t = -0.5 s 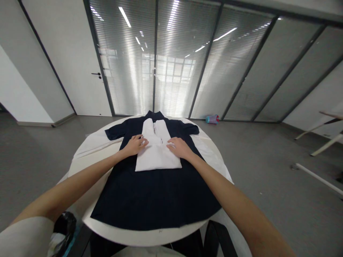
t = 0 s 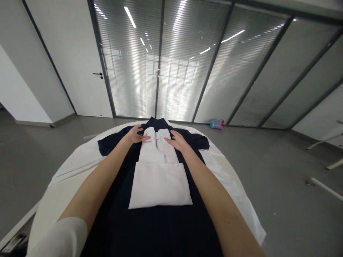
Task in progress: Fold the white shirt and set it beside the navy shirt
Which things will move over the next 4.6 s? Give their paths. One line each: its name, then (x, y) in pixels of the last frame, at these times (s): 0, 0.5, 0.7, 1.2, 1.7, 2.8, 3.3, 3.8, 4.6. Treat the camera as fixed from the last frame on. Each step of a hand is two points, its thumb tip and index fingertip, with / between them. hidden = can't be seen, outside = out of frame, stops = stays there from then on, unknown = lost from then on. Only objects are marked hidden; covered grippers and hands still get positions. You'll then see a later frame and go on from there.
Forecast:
white shirt: (160, 168) (160, 168) (160, 167) (160, 175) (160, 175) (160, 176) (159, 175) (159, 172) (159, 159)
left hand: (142, 126)/(143, 129) (151, 128)/(149, 126) (150, 132)/(150, 128) (144, 157)/(147, 153) (145, 163)/(146, 161) (136, 206)/(148, 187) (133, 206)/(147, 197) (127, 184)/(139, 179) (144, 165)/(146, 164)
right hand: (170, 131)/(169, 130) (168, 129)/(168, 129) (171, 134)/(170, 132) (175, 155)/(171, 153) (171, 162)/(171, 161) (179, 197)/(176, 185) (187, 197)/(178, 193) (186, 184)/(176, 169) (178, 165)/(175, 167)

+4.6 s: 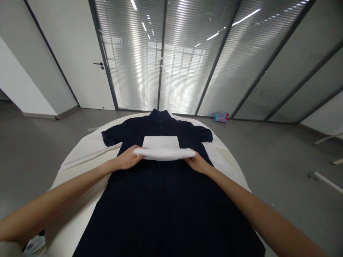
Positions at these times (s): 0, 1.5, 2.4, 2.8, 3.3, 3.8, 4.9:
white shirt: (162, 149) (162, 145) (164, 156) (164, 157) (155, 151) (150, 149) (227, 156)
left hand: (147, 155)/(150, 155) (155, 135)/(152, 138) (161, 146)/(165, 141) (153, 155)/(158, 144) (139, 146)/(139, 139) (133, 143)/(134, 138) (199, 188)/(205, 174)
right hand: (181, 156)/(178, 157) (169, 137)/(172, 138) (169, 146)/(167, 136) (174, 163)/(173, 150) (166, 159)/(165, 147) (164, 140)/(166, 135) (236, 161)/(245, 157)

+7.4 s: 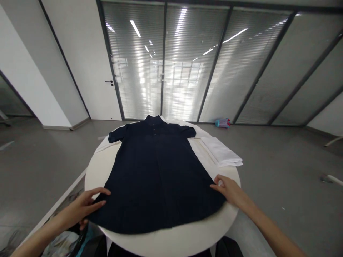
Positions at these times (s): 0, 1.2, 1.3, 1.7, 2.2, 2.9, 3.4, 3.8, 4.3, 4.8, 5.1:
navy short-sleeved shirt: (156, 173) (155, 165) (154, 165) (155, 166) (155, 165) (157, 159) (157, 161) (157, 164) stops
left hand: (105, 197)/(108, 192) (116, 128)/(112, 128) (117, 124)/(113, 122) (146, 132)/(147, 126) (146, 134)/(147, 132) (168, 131)/(167, 126) (165, 130)/(165, 129) (165, 134)/(165, 130) stops
right hand: (211, 182)/(217, 185) (190, 132)/(193, 133) (190, 132)/(193, 131) (192, 130)/(194, 124) (170, 132)/(168, 129) (158, 147)/(156, 150) (162, 136)/(160, 137) (170, 135)/(173, 131) (170, 136)/(174, 132) unknown

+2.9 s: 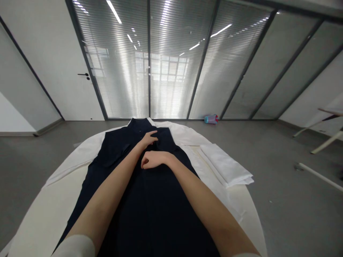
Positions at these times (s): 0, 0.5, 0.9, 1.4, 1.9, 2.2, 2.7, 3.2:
left hand: (158, 140)/(157, 132) (155, 138)/(154, 136) (155, 143)/(154, 138) stops
right hand: (145, 167)/(143, 171) (150, 150)/(148, 150) (161, 145)/(165, 139) (161, 146)/(166, 139) unknown

